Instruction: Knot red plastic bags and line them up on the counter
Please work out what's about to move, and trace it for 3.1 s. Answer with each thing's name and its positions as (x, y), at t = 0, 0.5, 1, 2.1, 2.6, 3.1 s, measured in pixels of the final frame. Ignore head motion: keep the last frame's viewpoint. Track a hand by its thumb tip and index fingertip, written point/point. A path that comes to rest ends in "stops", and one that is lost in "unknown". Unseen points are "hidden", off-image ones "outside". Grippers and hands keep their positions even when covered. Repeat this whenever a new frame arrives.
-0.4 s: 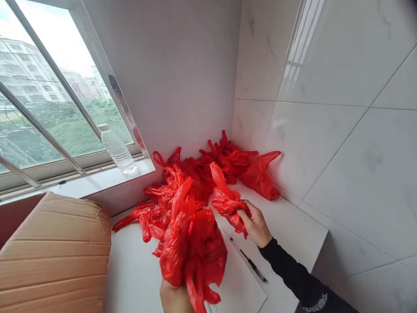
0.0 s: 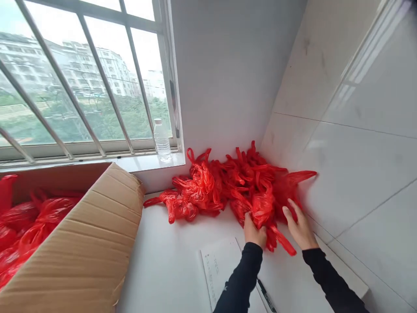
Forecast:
knotted red plastic bag: (203, 181) (203, 181) (198, 179) (238, 176) (315, 224) (314, 224)
bundle of red plastic bags: (179, 205) (179, 205) (179, 193) (169, 210) (187, 216) (212, 223)
left hand: (266, 217)/(259, 211) (169, 205)/(162, 205) (185, 193)/(176, 193) (164, 209)/(160, 212) unknown
right hand: (280, 207)/(283, 198) (211, 192)/(218, 178) (203, 183)/(207, 179) (250, 183)/(248, 182) (312, 212)/(314, 215) (301, 219)/(300, 212)

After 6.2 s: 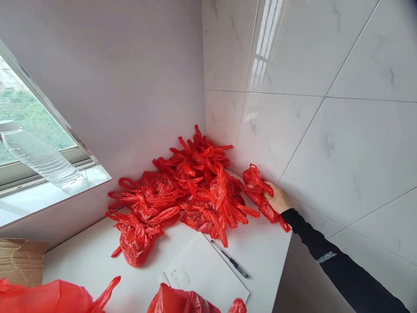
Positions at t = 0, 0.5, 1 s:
knotted red plastic bag: (261, 193) (239, 175) hidden
right hand: (266, 192)/(262, 182) (237, 171)/(239, 168) (250, 175)/(247, 167)

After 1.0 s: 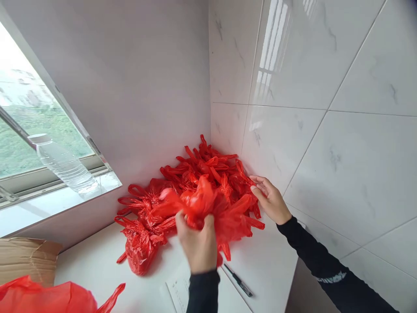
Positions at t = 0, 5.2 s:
right hand: (253, 186)/(250, 177) outside

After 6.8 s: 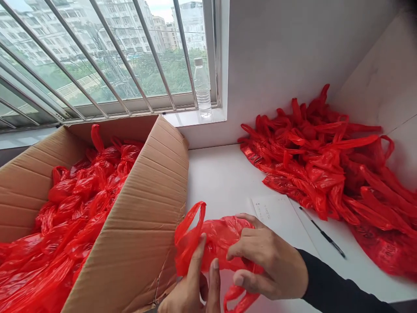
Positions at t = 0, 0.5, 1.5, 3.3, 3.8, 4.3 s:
untied red plastic bag with packets: (218, 243) (220, 244) (217, 245) (216, 249) (216, 253) (215, 253)
right hand: (237, 283)/(229, 266) (252, 267)/(241, 270) (239, 242)/(232, 244) (228, 227)/(225, 232) (225, 246)/(226, 241) (218, 244)/(220, 246)

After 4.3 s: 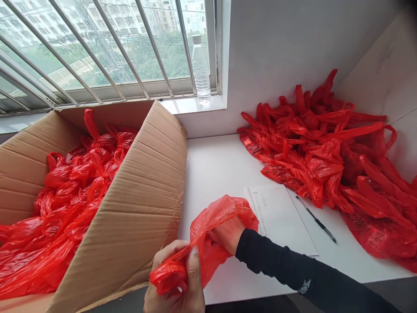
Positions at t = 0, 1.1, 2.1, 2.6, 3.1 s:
untied red plastic bag with packets: (210, 237) (212, 239) (220, 233) (224, 230) (223, 227)
left hand: (190, 247)/(185, 249) (187, 250)/(182, 252) (205, 247)/(204, 243) (205, 240)/(203, 238) (204, 236)/(200, 234)
right hand: (213, 229)/(215, 231) (225, 231)/(223, 232) unknown

